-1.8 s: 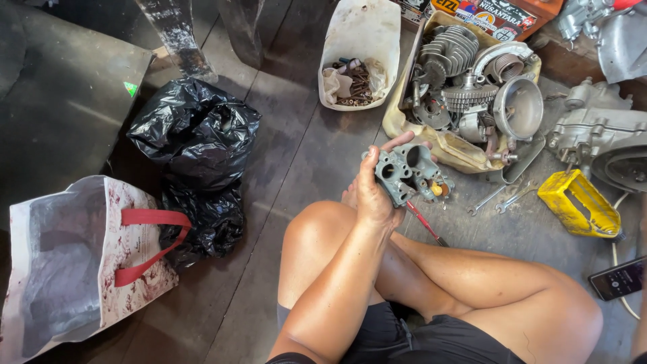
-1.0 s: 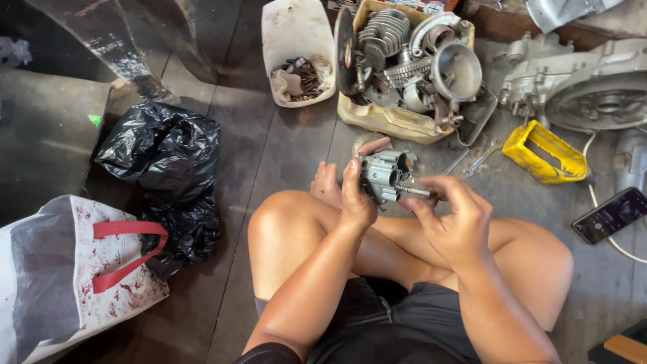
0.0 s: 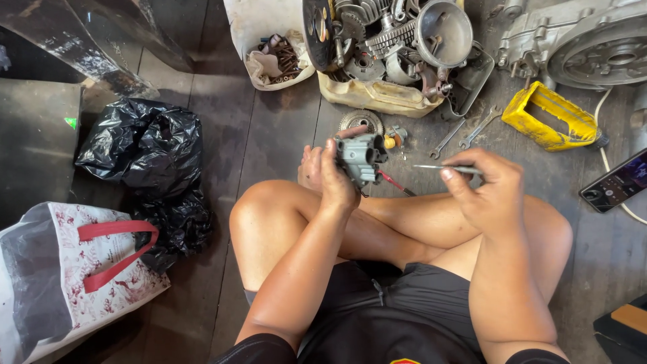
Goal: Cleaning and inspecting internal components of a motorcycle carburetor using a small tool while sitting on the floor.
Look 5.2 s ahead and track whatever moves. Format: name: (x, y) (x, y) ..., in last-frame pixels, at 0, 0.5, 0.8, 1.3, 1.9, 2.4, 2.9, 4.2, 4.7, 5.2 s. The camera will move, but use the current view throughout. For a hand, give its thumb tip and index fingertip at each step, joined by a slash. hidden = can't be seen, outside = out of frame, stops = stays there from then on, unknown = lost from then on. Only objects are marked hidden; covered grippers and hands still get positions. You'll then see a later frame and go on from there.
grey metal carburetor body: (359, 160) (357, 149) (374, 149) (392, 181) (380, 168) stops
thin metal plunger rod with spring: (448, 168) (436, 165) (435, 164) (440, 159) (437, 162) (446, 168) (437, 184) (431, 190) (433, 196) (441, 190)
left hand: (333, 136)/(359, 126) (313, 138)/(347, 119) (326, 135)/(357, 125) (385, 157)/(376, 154) (396, 158)/(375, 163) (424, 162)/(433, 149) (431, 185)/(424, 183) (427, 193)/(420, 191) (435, 200)/(423, 199) (425, 203)/(430, 183)
right hand: (441, 169)/(441, 166) (438, 170)/(436, 160) (436, 173)/(442, 158) (453, 165)/(453, 152) (455, 163)/(459, 155) (460, 169)/(463, 164) (447, 186)/(457, 184) (440, 189)/(448, 188) (432, 197)/(442, 198) (450, 190)/(464, 188)

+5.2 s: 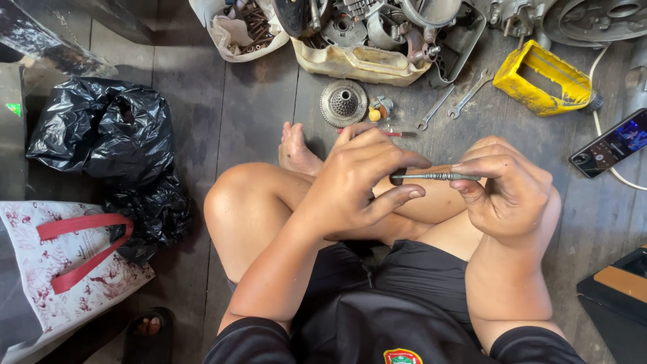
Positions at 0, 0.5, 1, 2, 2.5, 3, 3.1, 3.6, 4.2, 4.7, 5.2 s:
thin metal plunger rod with spring: (435, 176) (435, 180) (436, 180) (437, 183) (425, 176) (430, 186) (430, 185) (426, 167) (428, 169) (435, 154) (447, 150)
left hand: (416, 193)/(423, 170) (428, 188)/(426, 172) (427, 185)/(426, 174) (425, 188)/(426, 177) (421, 183)/(419, 174) (415, 180)/(408, 182) (417, 178)/(407, 181) (415, 173)/(415, 159) (415, 172)/(412, 164) (387, 150)/(389, 142) (379, 133)/(356, 146)
right hand: (445, 174)/(461, 172) (442, 180)/(459, 177) (447, 179)/(458, 180) (453, 178)/(459, 188) (433, 187)/(450, 171) (433, 176)/(450, 190) (438, 175)/(454, 196) (441, 164)/(447, 170) (444, 163)/(454, 170) (444, 162)/(461, 157) (458, 153)/(475, 148)

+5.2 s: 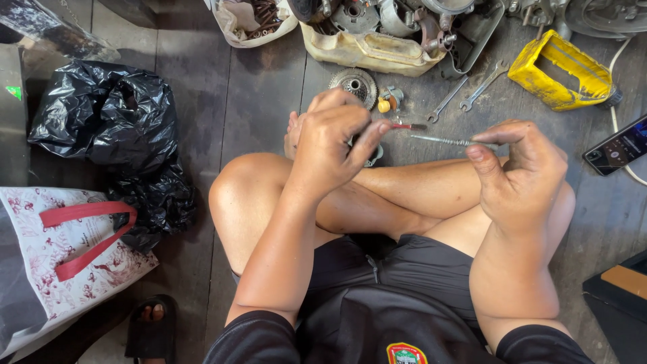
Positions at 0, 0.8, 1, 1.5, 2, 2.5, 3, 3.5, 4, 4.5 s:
thin metal plunger rod with spring: (455, 142) (399, 102) (370, 81) (385, 89) (400, 99) (401, 104) (401, 109) (409, 108) (402, 106) (407, 104)
red toothbrush: (397, 126) (397, 126) (397, 126) (430, 115) (467, 102) (437, 86) (454, 87) (447, 91) (451, 89) (428, 107)
left hand: (388, 122)/(363, 136) (401, 119)/(400, 111) (374, 93)/(377, 92) (386, 106)/(389, 95) (396, 124)/(395, 115) (398, 126)/(395, 128) (398, 124)/(397, 125) (406, 126)/(409, 130) (397, 119)/(406, 130) (400, 126)/(400, 129)
right hand: (467, 145)/(483, 140) (409, 112)/(413, 105) (388, 113)/(389, 108) (394, 126)/(392, 126) (467, 121)/(472, 105) (447, 109)/(436, 106) (453, 107)/(442, 102) (440, 102)/(428, 96) (445, 108)/(433, 99) (437, 112)/(425, 105)

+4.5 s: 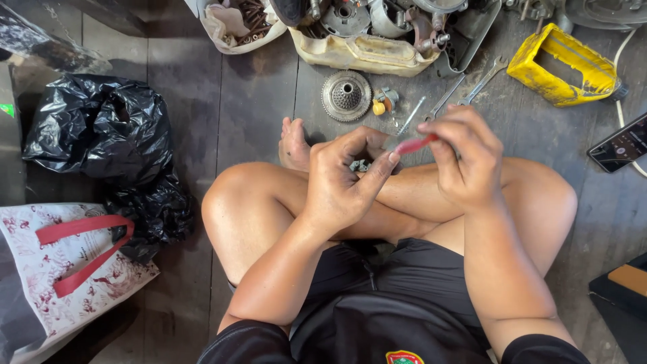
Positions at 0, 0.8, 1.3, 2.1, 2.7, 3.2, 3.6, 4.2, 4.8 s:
thin metal plunger rod with spring: (402, 128) (408, 135) (424, 154) (427, 157) (408, 130) (410, 134) (398, 124) (403, 127) (394, 130)
red toothbrush: (423, 142) (432, 111) (476, 154) (480, 163) (431, 148) (432, 138) (450, 116) (452, 112) (434, 118)
left hand: (395, 153)/(395, 155) (403, 154)/(397, 152) (410, 161)/(415, 156) (421, 164)/(419, 157) (401, 151)/(410, 137) (399, 156)/(410, 134) (387, 146)/(403, 121) (391, 148)/(405, 118) (386, 148)/(399, 122)
right hand: (437, 129)/(425, 121) (437, 120)/(427, 116) (418, 156)/(419, 145) (428, 155)/(426, 154) (436, 150)/(422, 144) (437, 138)/(432, 128) (442, 122)/(439, 116) (446, 118)/(443, 111) (436, 118)/(436, 110)

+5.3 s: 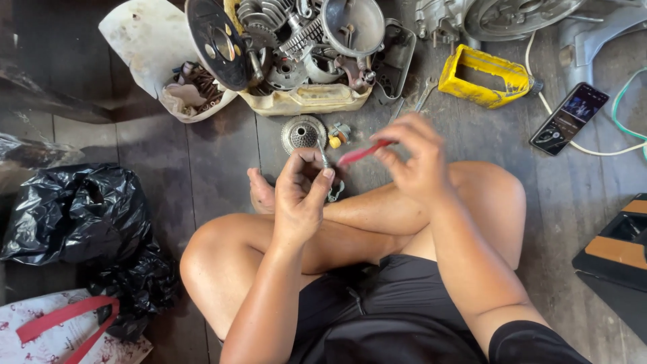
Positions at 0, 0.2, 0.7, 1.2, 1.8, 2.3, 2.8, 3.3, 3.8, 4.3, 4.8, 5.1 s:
thin metal plunger rod with spring: (323, 159) (332, 155) (333, 157) (344, 161) (343, 163) (319, 159) (323, 157) (332, 164) (338, 167) (335, 168) (337, 166) (333, 162)
red toothbrush: (372, 150) (370, 142) (357, 160) (374, 142) (375, 136) (370, 147) (374, 162) (373, 159) (370, 163) (366, 162) (359, 176) (362, 175)
left hand: (330, 172)/(327, 164) (331, 172)/(333, 164) (330, 174)/(333, 147) (336, 177)/(341, 148) (338, 180)/(343, 152) (326, 168)/(327, 157) (333, 173)/(331, 159) (338, 178)/(338, 161) (342, 185)/(344, 169) (338, 187)/(342, 170) (337, 184)/(342, 164) (334, 184)/(337, 163)
right hand: (370, 150)/(370, 141) (370, 144)/(370, 138) (359, 156)/(360, 146) (375, 143)/(373, 134) (382, 142)/(378, 135) (377, 147)/(371, 144) (376, 157)/(366, 155) (371, 159)/(366, 155) (372, 160)/(364, 158) (368, 159)/(362, 156) (365, 165)/(361, 161) (364, 164)/(362, 162)

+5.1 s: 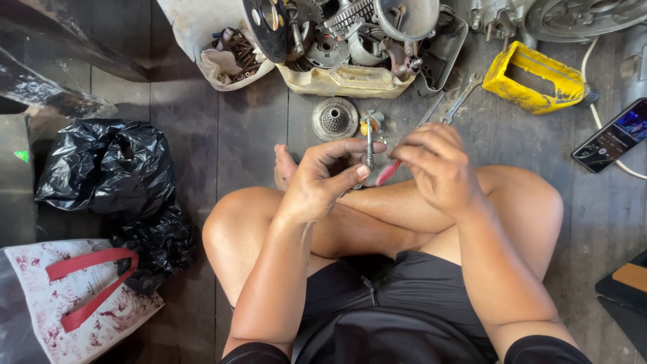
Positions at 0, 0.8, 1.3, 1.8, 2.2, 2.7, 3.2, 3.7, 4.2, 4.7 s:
thin metal plunger rod with spring: (370, 148) (372, 151) (373, 149) (369, 149) (373, 156) (377, 153) (379, 157) (380, 153) (377, 149) (379, 147)
red toothbrush: (396, 165) (391, 161) (390, 167) (390, 169) (401, 151) (397, 157) stops
right hand: (401, 154)/(398, 152) (395, 153)/(389, 152) (397, 158)/(392, 156) (395, 159)/(391, 157) (401, 150)/(397, 149) (398, 154)/(394, 151) (402, 153)/(400, 149) (413, 148)/(407, 146) (409, 152)/(403, 150) (413, 154)/(404, 151)

